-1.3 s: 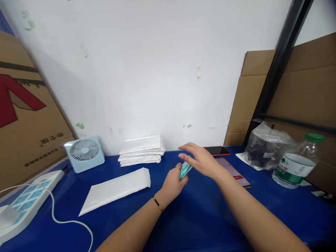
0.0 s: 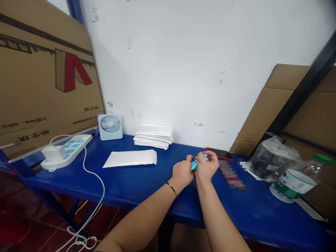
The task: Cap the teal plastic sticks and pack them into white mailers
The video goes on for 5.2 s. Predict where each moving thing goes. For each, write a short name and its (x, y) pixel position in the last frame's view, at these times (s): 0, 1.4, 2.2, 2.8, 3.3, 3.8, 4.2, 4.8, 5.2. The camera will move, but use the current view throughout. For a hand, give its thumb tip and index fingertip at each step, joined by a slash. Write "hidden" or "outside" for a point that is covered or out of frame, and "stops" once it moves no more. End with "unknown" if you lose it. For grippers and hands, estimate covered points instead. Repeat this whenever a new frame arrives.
bunch of teal plastic sticks: (196, 164) (205, 160) (211, 161) (208, 154) (194, 147) (203, 143) hidden hidden hidden
white padded mailer: (131, 158) (132, 153) (177, 168) (182, 164) (170, 164) (194, 149) (194, 155) (190, 180) (190, 178)
left hand: (193, 169)/(192, 161) (134, 157)/(139, 151) (175, 181)/(178, 157) (181, 172)/(185, 159) (188, 161)/(186, 151) (201, 157)/(200, 139) (197, 150)/(202, 137) (187, 213)/(193, 199) (188, 195)/(186, 194)
right hand: (200, 153)/(205, 154) (204, 149)/(207, 157) (211, 150)/(213, 157) (203, 149)/(201, 149) (184, 150)/(186, 144) (196, 134)/(195, 132) (209, 144)/(204, 136) (202, 211)/(201, 212) (204, 202)/(197, 199)

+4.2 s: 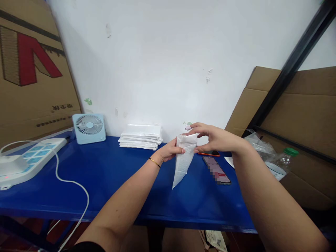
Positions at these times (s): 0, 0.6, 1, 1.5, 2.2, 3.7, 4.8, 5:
white padded mailer: (184, 157) (180, 183) (180, 180) (179, 176) (176, 144) (178, 145) stops
white padded mailer: (142, 130) (142, 130) (142, 130) (142, 130) (142, 130) (133, 141) (149, 140) (159, 136)
left hand: (187, 152)/(191, 137) (178, 220)/(183, 203) (178, 198)/(177, 197) (175, 191)/(176, 186) (156, 148)/(154, 147) (132, 139)/(138, 139) (161, 141)/(157, 135) (171, 140)/(166, 131)
right hand: (199, 146)/(193, 137) (193, 215)/(192, 216) (194, 204)/(187, 202) (188, 199)/(184, 199) (189, 142)/(189, 140) (150, 135)/(151, 136) (171, 150)/(167, 149) (173, 151)/(167, 150)

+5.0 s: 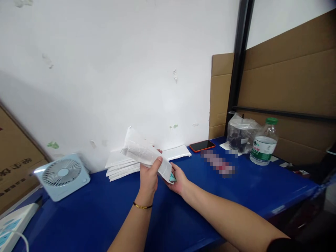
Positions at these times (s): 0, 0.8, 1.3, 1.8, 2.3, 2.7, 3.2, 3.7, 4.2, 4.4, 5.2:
white padded mailer: (148, 155) (124, 160) (142, 186) (137, 153) (131, 181) (126, 185) stops
bunch of teal plastic sticks: (172, 178) (175, 170) (177, 186) (178, 188) (178, 188) (180, 188) stops
teal plastic stick: hidden hidden hidden (114, 206) (114, 206) (147, 201) (168, 172) (169, 163) (169, 165) (170, 169) (167, 169)
clear plastic cap: hidden hidden hidden hidden hidden hidden (180, 181) (179, 166) (186, 164) (187, 167) (186, 168)
left hand: (162, 157)/(153, 148) (138, 158)/(132, 152) (150, 194)/(148, 177) (144, 152)/(142, 144) (131, 191)/(130, 178) (141, 207)/(141, 209) (163, 169)/(158, 170) (161, 164)/(157, 162) (166, 168)/(169, 168) (167, 170)/(170, 171) (168, 175)/(167, 175)
right hand: (170, 163)/(164, 165) (181, 160)/(186, 168) (181, 169)/(185, 176) (179, 172)/(182, 175) (182, 170)/(181, 173) (187, 178)/(185, 180) (183, 175)/(179, 176) (180, 165)/(179, 168) (188, 163)/(187, 164) (191, 166)/(190, 166) (189, 167)/(191, 167)

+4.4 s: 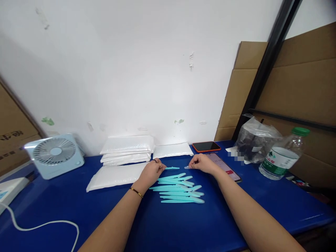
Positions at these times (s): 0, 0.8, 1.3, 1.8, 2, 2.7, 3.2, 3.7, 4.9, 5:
left hand: (164, 167)/(167, 169) (165, 173)/(164, 172) (167, 176)/(167, 175) (167, 169)/(169, 169) (164, 162)/(169, 170) (166, 180)/(167, 170) (168, 174)/(167, 169) (168, 179)/(167, 179) (166, 188)/(163, 186) (167, 185)/(165, 184)
right hand: (191, 167)/(191, 167) (190, 168)/(191, 168) (188, 180)/(190, 177) (190, 180)/(191, 178) (188, 178)/(189, 176) (193, 177)/(185, 163) (187, 169)/(186, 167) (186, 180)/(186, 178) (183, 183)/(185, 183) (183, 185)/(184, 184)

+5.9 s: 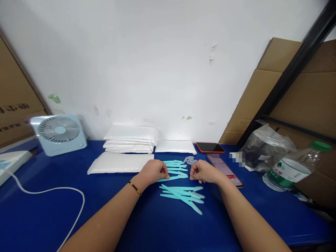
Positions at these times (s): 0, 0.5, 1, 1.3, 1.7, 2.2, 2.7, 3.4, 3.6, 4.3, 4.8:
left hand: (169, 178)/(166, 177) (171, 178)/(168, 176) (171, 174)/(168, 174) (175, 176)/(172, 176) (175, 183)/(171, 180) (169, 175)/(168, 177) (170, 176)/(170, 179) (178, 191)/(175, 190) (178, 186)/(173, 186) (176, 184)/(173, 184) (179, 199)/(176, 190)
right hand: (192, 179)/(193, 179) (191, 177)/(192, 178) (194, 173)/(195, 172) (200, 186)/(199, 182) (189, 180)/(189, 179) (193, 178)/(193, 178) (189, 179)/(188, 180) (194, 198)/(194, 193) (191, 190)/(191, 187) (195, 193)/(195, 188) (194, 174)/(194, 177)

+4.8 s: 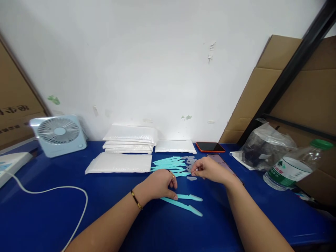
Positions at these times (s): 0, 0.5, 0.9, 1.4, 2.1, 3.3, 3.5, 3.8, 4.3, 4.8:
bunch of teal plastic sticks: (172, 166) (172, 166) (172, 166) (172, 166) (172, 166) (177, 183) (173, 183) stops
teal plastic stick: (181, 197) (175, 175) (177, 176) hidden hidden hidden hidden hidden hidden hidden
teal plastic stick: (181, 204) (181, 204) (181, 204) (180, 174) (173, 169) hidden hidden hidden hidden hidden
left hand: (178, 199)/(175, 190) (170, 173)/(167, 175) (173, 178)/(170, 169) (175, 176)/(173, 178) (171, 165)/(168, 168) (177, 181)/(175, 163) (169, 167)/(171, 161) (165, 166)/(165, 166) (168, 163)/(168, 163) (168, 168)/(165, 172)
right hand: (193, 174)/(194, 177) (192, 178)/(192, 174) (191, 166)/(190, 162) (190, 178)/(186, 175) (192, 163)/(190, 163) (188, 163)/(187, 164) (190, 163)/(189, 162) (187, 164)/(187, 163) (184, 162)/(182, 162) (191, 166)/(189, 167)

